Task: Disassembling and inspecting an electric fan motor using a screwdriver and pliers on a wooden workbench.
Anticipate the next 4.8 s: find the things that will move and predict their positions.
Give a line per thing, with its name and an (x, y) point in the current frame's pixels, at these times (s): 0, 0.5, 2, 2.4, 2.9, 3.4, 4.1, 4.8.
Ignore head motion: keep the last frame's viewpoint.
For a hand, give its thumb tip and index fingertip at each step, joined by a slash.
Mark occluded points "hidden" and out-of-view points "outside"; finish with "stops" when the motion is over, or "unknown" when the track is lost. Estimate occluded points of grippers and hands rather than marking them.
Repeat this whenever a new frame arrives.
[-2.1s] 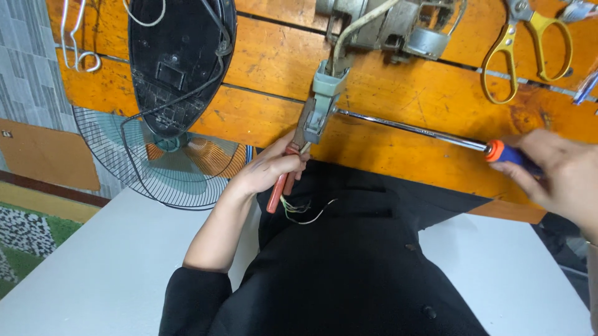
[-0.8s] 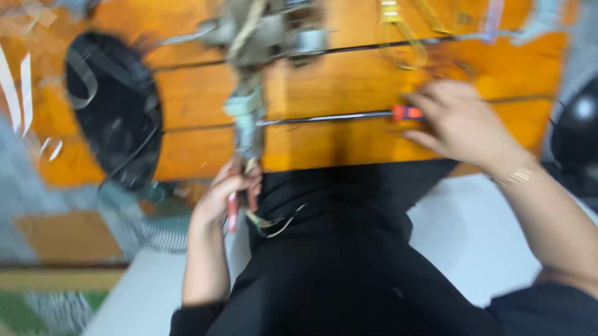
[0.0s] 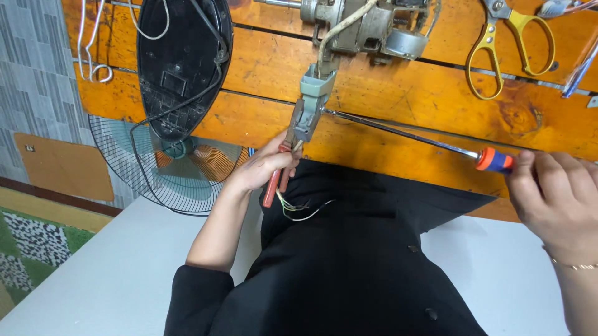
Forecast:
orange and blue screwdriver: (458, 150) (450, 139) (441, 160) (447, 145) (435, 148) (437, 140) (436, 138) (448, 140)
red-handled pliers: (285, 149) (281, 147) (281, 148) (277, 148) (278, 148) (274, 146) stops
left hand: (292, 163)/(301, 148) (289, 162)/(292, 151) (289, 164)/(294, 152) (285, 163)/(292, 151) (284, 163)/(290, 154) (284, 162)/(286, 152) stops
right hand: (510, 160)/(521, 157) (481, 149)/(509, 159) (472, 183)/(472, 186) (485, 164)/(476, 166) (467, 168)/(469, 167) (464, 161)/(478, 150) (467, 156)/(484, 141) (487, 136)/(485, 136)

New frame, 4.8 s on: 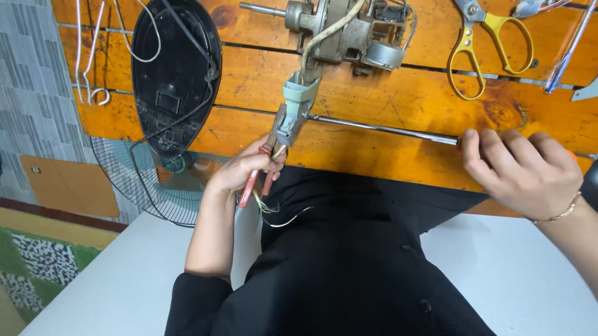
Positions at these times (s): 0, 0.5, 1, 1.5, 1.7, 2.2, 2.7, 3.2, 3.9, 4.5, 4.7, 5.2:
orange and blue screwdriver: (437, 138) (429, 144) (423, 145) (422, 136) (416, 148) (418, 136) (416, 149) (425, 150) (420, 177) (405, 180) (404, 179) (415, 162)
red-handled pliers: (264, 151) (265, 149) (265, 146) (266, 146) (268, 148) (250, 91) (244, 91) stops
left hand: (277, 166)/(277, 159) (275, 164)/(276, 159) (276, 163)/(276, 157) (275, 162)/(277, 153) (275, 159)/(286, 139) (258, 110)/(232, 94) (291, 135)/(317, 127) (316, 139)/(317, 123) (299, 128)/(287, 106) (289, 122)/(280, 101) stops
right hand: (474, 133)/(473, 133) (466, 163)/(466, 150) (451, 163)/(462, 156) (445, 148)/(466, 145) (439, 164)/(447, 158) (438, 171)/(451, 154) (430, 180)/(433, 179) (435, 177)/(450, 166) (461, 221)/(445, 190) (451, 210)/(423, 189) (450, 207)/(418, 193) (454, 176)/(440, 159)

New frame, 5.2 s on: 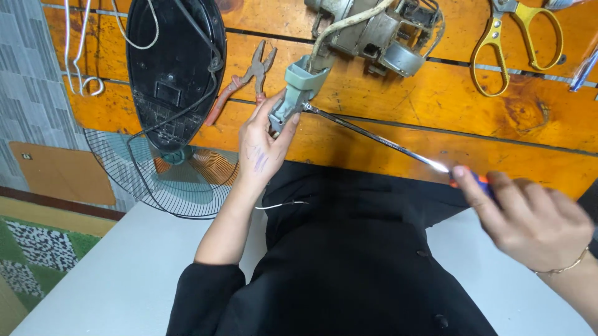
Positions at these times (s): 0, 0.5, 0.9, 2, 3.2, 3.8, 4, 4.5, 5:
orange and blue screwdriver: (432, 163) (436, 166) (434, 180) (419, 189) (418, 180) (414, 179) (414, 181) (414, 181) (421, 177)
right hand: (473, 179)/(459, 161) (478, 190)/(485, 169) (470, 203)/(453, 226) (456, 216)/(440, 233) (451, 218)/(447, 213) (447, 218)/(447, 210) (448, 220)/(446, 207) (446, 219)/(444, 204) (453, 215)/(457, 203)

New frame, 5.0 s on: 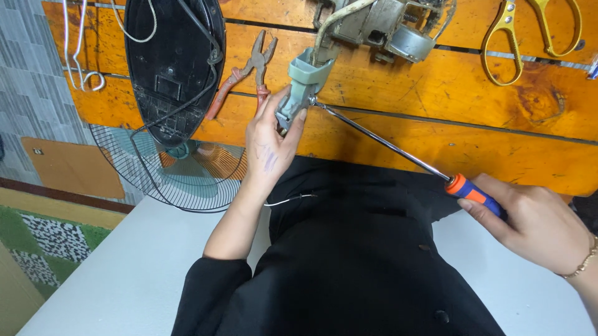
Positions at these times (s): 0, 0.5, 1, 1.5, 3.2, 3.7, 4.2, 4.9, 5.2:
orange and blue screwdriver: (432, 170) (437, 158) (451, 153) (457, 155) (466, 172) (474, 155) (482, 139) (473, 141) (471, 140)
fan motor with green neck bracket: (346, 35) (347, 31) (344, 33) (346, 34) (347, 27) (349, 24) stops
left hand: (302, 111)/(291, 87) (303, 110)/(293, 87) (301, 111)/(290, 88) (304, 111)/(294, 89) (307, 112)/(299, 97) (308, 110)/(298, 93) stops
right hand: (465, 209)/(469, 196) (464, 193)/(478, 175) (490, 186)/(505, 157) (517, 174)/(517, 156) (564, 263)/(577, 226) unknown

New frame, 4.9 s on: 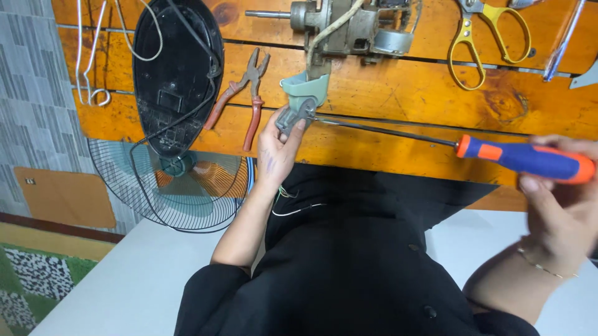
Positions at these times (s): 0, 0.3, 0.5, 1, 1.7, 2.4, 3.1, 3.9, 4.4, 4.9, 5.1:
orange and blue screwdriver: (450, 144) (448, 142) (465, 128) (432, 104) stops
silver bolt: (310, 113) (310, 110) (315, 108) (318, 107) (317, 108) (319, 106) stops
left hand: (301, 123)/(293, 106) (300, 122)/(291, 104) (304, 120)/(294, 102) (309, 119)/(295, 99) stops
right hand: (524, 184)/(565, 151) (542, 165)/(560, 148) (557, 140)/(565, 136) (371, 123)/(373, 121) (313, 112)/(321, 108) (319, 105)/(322, 117) (320, 112)/(323, 114) (323, 105)/(327, 121) (322, 114)/(321, 103) (320, 114)/(328, 111) (331, 105)/(330, 93)

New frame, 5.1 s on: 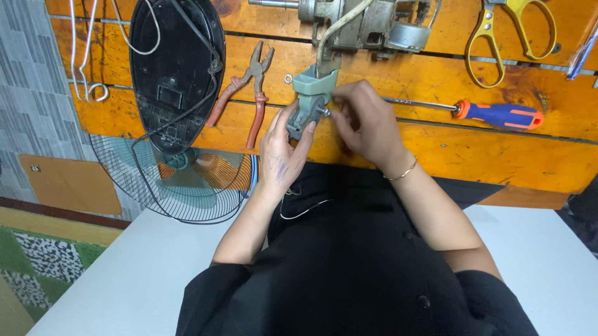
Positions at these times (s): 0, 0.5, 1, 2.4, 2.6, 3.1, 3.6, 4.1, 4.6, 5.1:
right hand: (334, 107)/(332, 96) (325, 115)/(329, 104) (321, 106)/(325, 126) (327, 106)/(336, 123) (320, 116)/(331, 110) (328, 108)/(334, 117) (326, 111)/(324, 111) (326, 116)/(333, 112) (330, 123)/(328, 120) (331, 116)/(329, 102)

